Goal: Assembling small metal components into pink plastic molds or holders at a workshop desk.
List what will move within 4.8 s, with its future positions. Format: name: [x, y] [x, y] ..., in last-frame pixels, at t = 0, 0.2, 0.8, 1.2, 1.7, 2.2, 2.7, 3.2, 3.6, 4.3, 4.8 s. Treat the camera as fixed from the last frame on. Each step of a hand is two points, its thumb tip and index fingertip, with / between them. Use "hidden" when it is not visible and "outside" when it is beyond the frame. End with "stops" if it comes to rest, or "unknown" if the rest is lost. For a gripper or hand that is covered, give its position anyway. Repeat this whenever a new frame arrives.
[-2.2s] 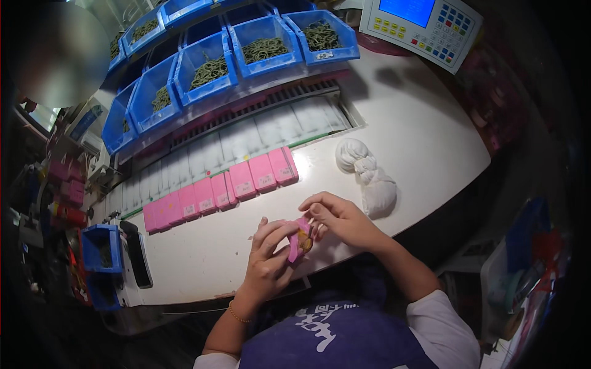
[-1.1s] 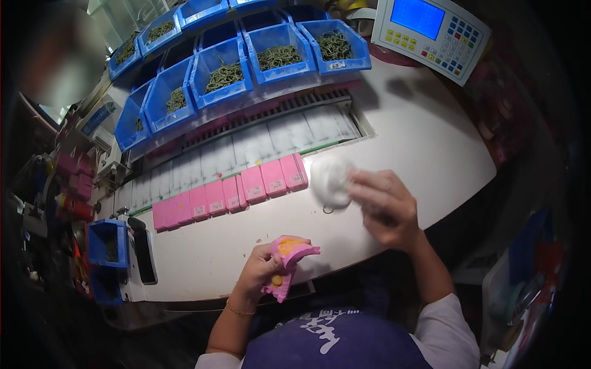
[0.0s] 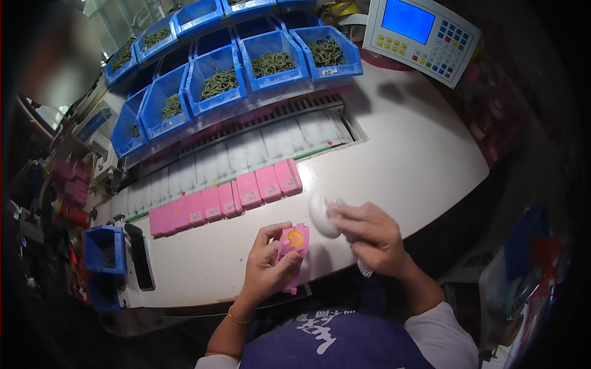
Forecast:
pink rubber mold: [294, 251] [289, 254] [290, 231] [258, 239] [307, 251] [260, 246] [293, 257] [299, 263] [294, 265] [187, 167] [121, 198]
white knotted cloth pouch: [332, 220] [312, 234] [299, 259] [363, 200] [397, 191] stops
dark green ring with stem: [326, 211] [326, 211] [326, 211] [326, 211] [326, 211] [326, 211] [326, 211] [326, 211] [326, 211] [327, 214] [286, 232]
left hand: [300, 256]/[301, 246] [295, 248]/[298, 240] [276, 236]/[289, 227] [229, 232]/[254, 226] [298, 258]/[294, 244] [261, 253]/[250, 240] [291, 275]/[288, 242] [295, 281]/[298, 248] [293, 279]/[295, 249] [199, 173]/[185, 165] [286, 244]/[285, 228]
right hand: [355, 241]/[331, 224] [331, 257]/[304, 241] [311, 289]/[287, 276] [359, 225]/[348, 206] [309, 261]/[304, 244] [338, 222]/[337, 212] [305, 258]/[296, 244] [309, 259]/[307, 255] [308, 258]/[304, 252] [340, 216]/[342, 214] [306, 237]/[309, 231]

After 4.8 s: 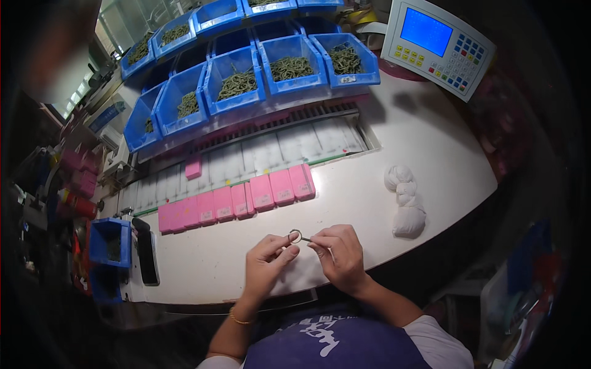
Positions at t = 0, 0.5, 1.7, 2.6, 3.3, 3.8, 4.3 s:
dark green ring with stem: [296, 237] [289, 246] [295, 265] [298, 264] [298, 265] [291, 269] [296, 274]
left hand: [295, 249]/[294, 234] [296, 249]/[297, 258] [302, 268]/[297, 261] [305, 268]/[300, 262] [304, 268]/[298, 262] [299, 267]/[292, 265] [302, 271]/[299, 267]
right hand: [315, 243]/[319, 237] [305, 260]/[308, 249] [314, 268]/[312, 264] [312, 268]/[308, 268] [312, 266]/[312, 263] [308, 303]/[305, 297] [312, 277]/[308, 265]

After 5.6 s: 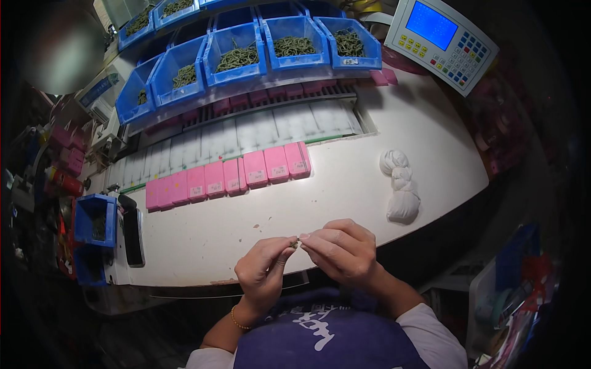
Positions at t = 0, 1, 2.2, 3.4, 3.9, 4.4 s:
right hand: [310, 246]/[306, 235] [310, 249]/[307, 238] [316, 242]/[313, 232] [308, 248]/[308, 228] [303, 296]/[287, 289] [343, 229]/[333, 217]

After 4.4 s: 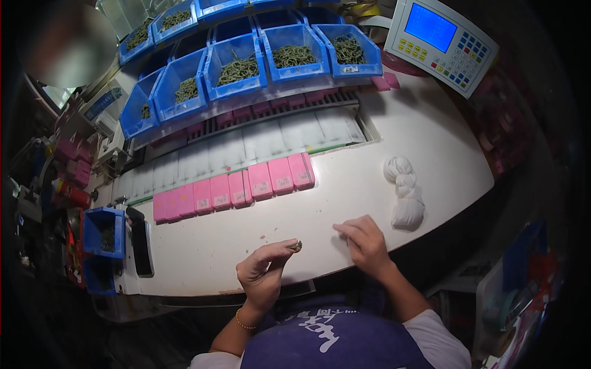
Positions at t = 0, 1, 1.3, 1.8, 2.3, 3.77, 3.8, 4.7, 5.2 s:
pink rubber mold: [301, 171] [301, 171] [301, 171] [305, 177] [313, 233] [277, 255] [280, 254] [279, 250] [282, 249]
dark green ring with stem: [297, 246] [300, 136] hidden hidden hidden hidden hidden hidden hidden
left hand: [288, 253]/[288, 251] [296, 147]/[292, 143] [330, 48]/[324, 47] [309, 195]/[290, 159] [317, 239]/[318, 216] [293, 254]/[275, 240] [292, 254]/[277, 240] [284, 243]/[278, 241] [285, 252]/[281, 242]
right hand: [348, 238]/[338, 227] [324, 190]/[320, 185] [318, 193]/[313, 186] [327, 183]/[322, 177] [326, 199]/[320, 190] [291, 265]/[283, 239] [292, 262]/[284, 238] [298, 258]/[295, 241] [299, 263]/[297, 258]

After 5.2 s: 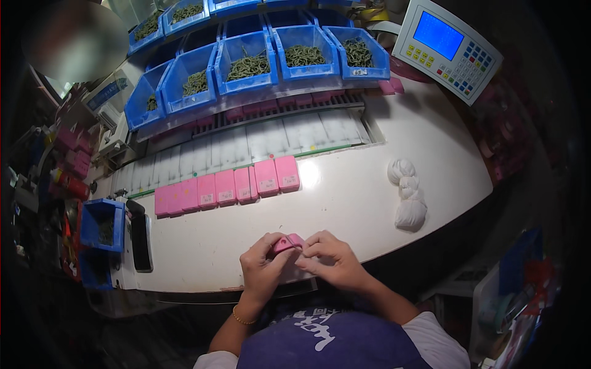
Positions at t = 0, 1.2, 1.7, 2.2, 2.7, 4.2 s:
pink rubber mold: [287, 245] [295, 246] [300, 249] [291, 245] [307, 243] [300, 271]
dark green ring with stem: hidden hidden hidden [275, 250] [298, 245] [317, 245]
thin dark rubber band: [291, 242] [341, 207] stops
left hand: [289, 249]/[286, 239] [299, 257]/[291, 230] [307, 259]/[296, 236] [284, 256]/[275, 235] [304, 253]/[299, 231] [302, 248]/[309, 247]
right hand: [303, 260]/[301, 255] [296, 262]/[295, 232] [304, 257]/[295, 226] [323, 243]/[317, 219] [322, 246]/[314, 224] [333, 252]/[338, 243]

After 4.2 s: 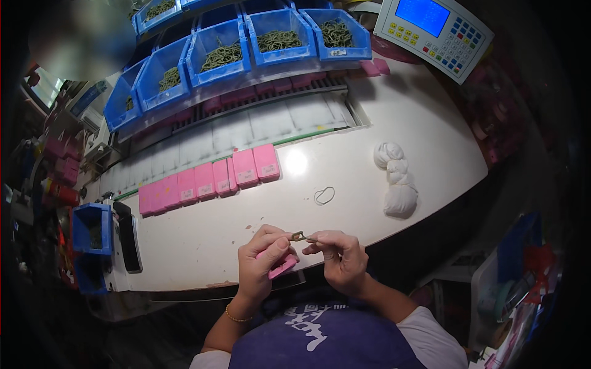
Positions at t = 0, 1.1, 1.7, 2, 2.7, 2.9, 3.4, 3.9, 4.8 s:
pink rubber mold: [283, 265] [281, 271] [291, 272] [291, 272] [288, 269] [289, 271] [290, 270] [293, 272] [284, 255]
dark green ring with stem: [299, 237] [298, 243] [302, 242] [300, 242] [281, 241] [281, 242] [284, 243] [294, 246] hidden
left hand: [283, 241]/[292, 240] [282, 242]/[296, 248] [301, 253]/[307, 256] [297, 251]/[304, 256] [292, 246]/[298, 239] [292, 246]/[297, 240] [295, 249]/[298, 242] [300, 251]/[301, 246] [221, 158]/[223, 139]

